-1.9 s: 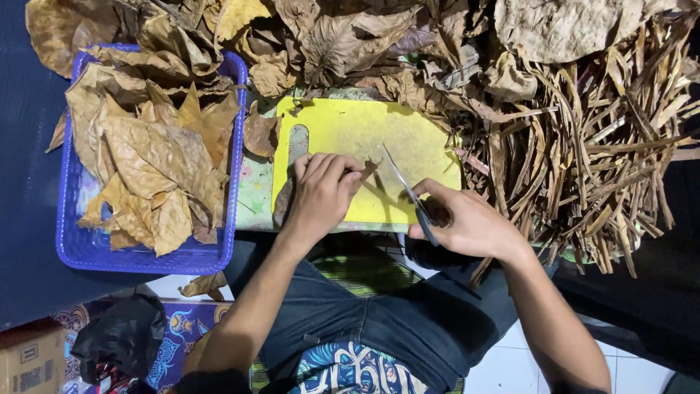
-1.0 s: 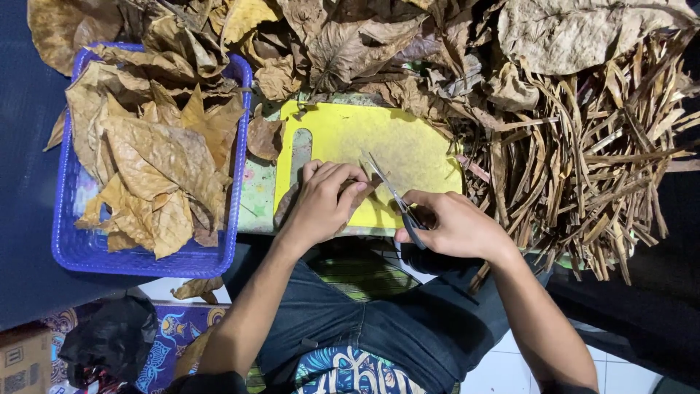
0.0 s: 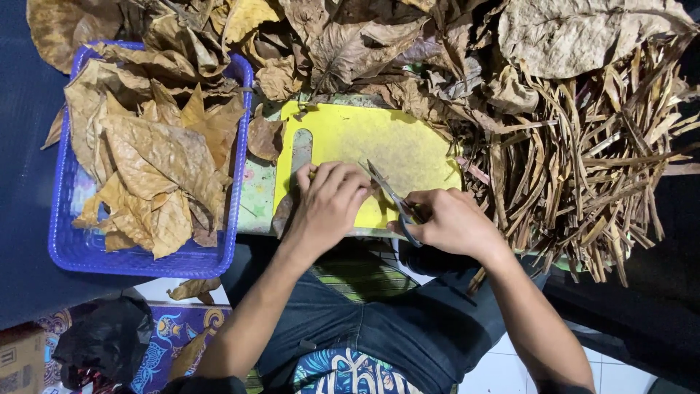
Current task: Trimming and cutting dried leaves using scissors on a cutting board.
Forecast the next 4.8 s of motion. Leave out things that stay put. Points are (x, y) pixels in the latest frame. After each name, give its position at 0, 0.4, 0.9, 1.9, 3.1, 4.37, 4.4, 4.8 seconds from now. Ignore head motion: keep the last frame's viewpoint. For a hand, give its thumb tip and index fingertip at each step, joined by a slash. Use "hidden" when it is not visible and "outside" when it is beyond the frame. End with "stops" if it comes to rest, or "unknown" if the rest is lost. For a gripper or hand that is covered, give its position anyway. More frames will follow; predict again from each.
black-handled metal scissors: (397, 204) (398, 204) (399, 204) (426, 204) (439, 206) (415, 194) (414, 192) (407, 198)
dark brown dried leaf: (315, 194) (312, 197) (311, 197) (316, 187) (319, 176) stops
left hand: (367, 190)/(369, 185) (368, 206)/(380, 192) (357, 200)/(378, 188) (362, 191)/(369, 195) (364, 192)/(368, 190) (373, 227)/(362, 190) (370, 221)/(360, 188) (362, 206)/(357, 182)
right hand: (403, 232)/(412, 221) (403, 230)/(412, 219) (384, 230)/(412, 229) (432, 236)/(436, 215) (468, 216)/(444, 205) (433, 231)/(432, 193) (432, 230)/(430, 191) (415, 184)/(410, 175)

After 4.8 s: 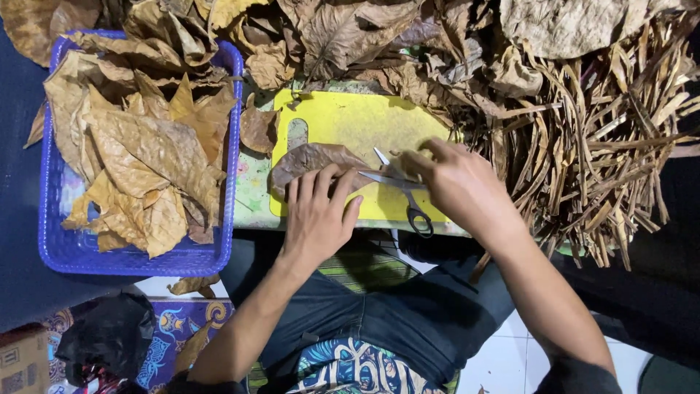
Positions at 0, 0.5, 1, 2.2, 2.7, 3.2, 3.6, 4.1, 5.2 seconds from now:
black-handled metal scissors: (406, 186) (406, 186) (409, 186) (446, 205) (438, 206) stops
dark brown dried leaf: (319, 167) (319, 168) (318, 166) (326, 167) (322, 163) (322, 165) (323, 165) (323, 165) (339, 168)
left hand: (360, 196)/(354, 171) (358, 198)/(355, 173) (359, 198)/(355, 171) (345, 196)/(352, 178) (343, 195)/(352, 178) (344, 196)/(352, 179) (343, 195)/(354, 182) (344, 193)/(354, 184) (365, 211)/(370, 189)
right hand: (414, 172)/(408, 163) (451, 137)/(453, 136) (425, 212)/(431, 188) (495, 231)/(465, 195) (464, 228)/(440, 211) (450, 225)/(437, 209) (447, 221)/(443, 214) (444, 222)/(438, 212) (442, 227)/(445, 218)

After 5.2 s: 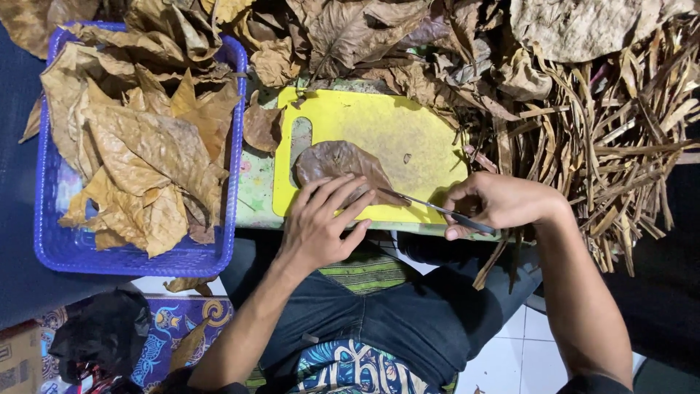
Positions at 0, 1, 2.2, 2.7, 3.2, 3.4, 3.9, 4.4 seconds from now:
black-handled metal scissors: (446, 212) (453, 209) (444, 204) (450, 204) (449, 199) (450, 197) (465, 194) (460, 193)
dark brown dried leaf: (343, 171) (356, 173) (355, 175) (362, 175) (361, 176) (362, 177) (379, 172) (376, 172)
right hand: (447, 233)/(450, 224) (449, 234)/(451, 213) (442, 233)/(447, 216) (450, 230)/(452, 213) (447, 227)/(449, 202) (450, 227)/(448, 207) (471, 218)/(464, 201) (485, 206)/(454, 192)

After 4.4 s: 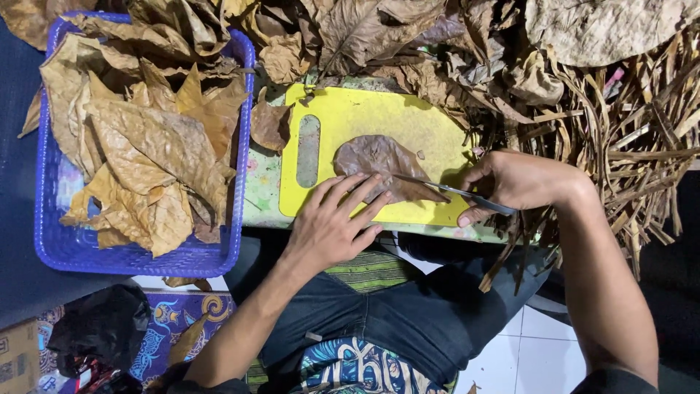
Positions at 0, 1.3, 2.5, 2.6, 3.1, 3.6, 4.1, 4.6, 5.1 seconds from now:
black-handled metal scissors: (465, 194) (451, 191) (448, 188) (447, 187) (443, 188) (442, 194) (448, 192) (441, 192) (441, 193)
right hand: (490, 207)/(459, 193) (455, 218)/(443, 190) (443, 216)/(445, 191) (442, 216)/(442, 186) (441, 221)/(441, 192) (444, 229)/(435, 196) (460, 208)/(441, 181) (441, 227)/(432, 191) (438, 237)/(437, 192)

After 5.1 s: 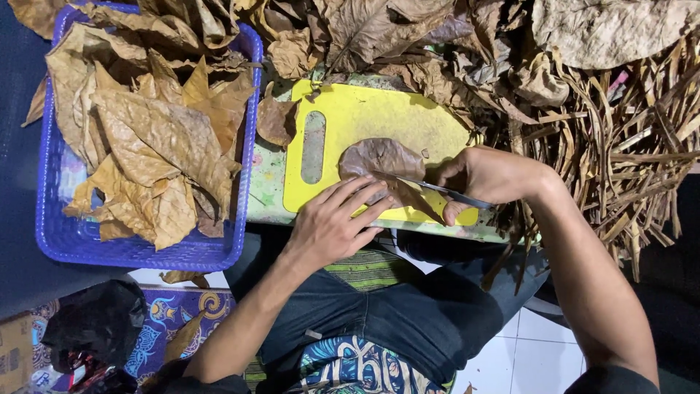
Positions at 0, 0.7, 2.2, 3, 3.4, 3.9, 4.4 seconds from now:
black-handled metal scissors: (443, 190) (444, 186) (432, 186) (426, 185) (427, 187) (420, 185) (418, 183)
right hand: (441, 234)/(438, 190) (438, 230)/(438, 188) (442, 218)/(436, 181) (429, 223)/(428, 187) (427, 226)/(430, 196) (419, 220)/(421, 191) (413, 220)/(414, 187)

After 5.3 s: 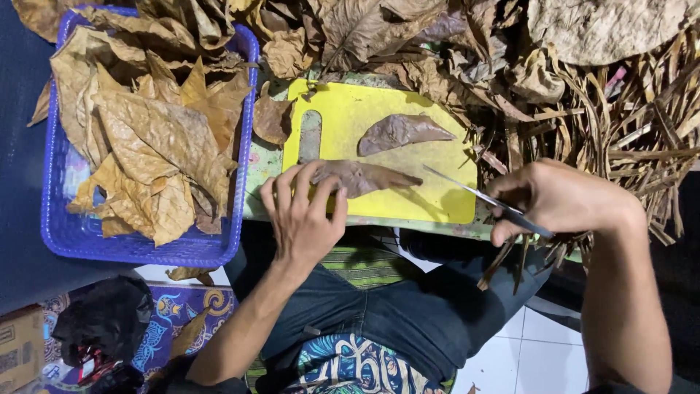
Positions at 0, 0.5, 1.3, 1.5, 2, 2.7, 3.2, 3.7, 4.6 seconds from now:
black-handled metal scissors: (492, 201) (463, 207) (454, 203) (453, 201) (453, 201) (454, 203) (452, 203) (454, 201) (457, 200)
left hand: (343, 188)/(336, 179) (396, 182)/(393, 166) stops
right hand: (493, 237)/(503, 233) (500, 222)/(466, 204) (484, 217)/(459, 198) (487, 217)/(456, 195) (498, 210)/(457, 194) (458, 237)/(455, 198) (470, 228)/(452, 202) (482, 223)/(454, 201) (470, 222)/(457, 193)

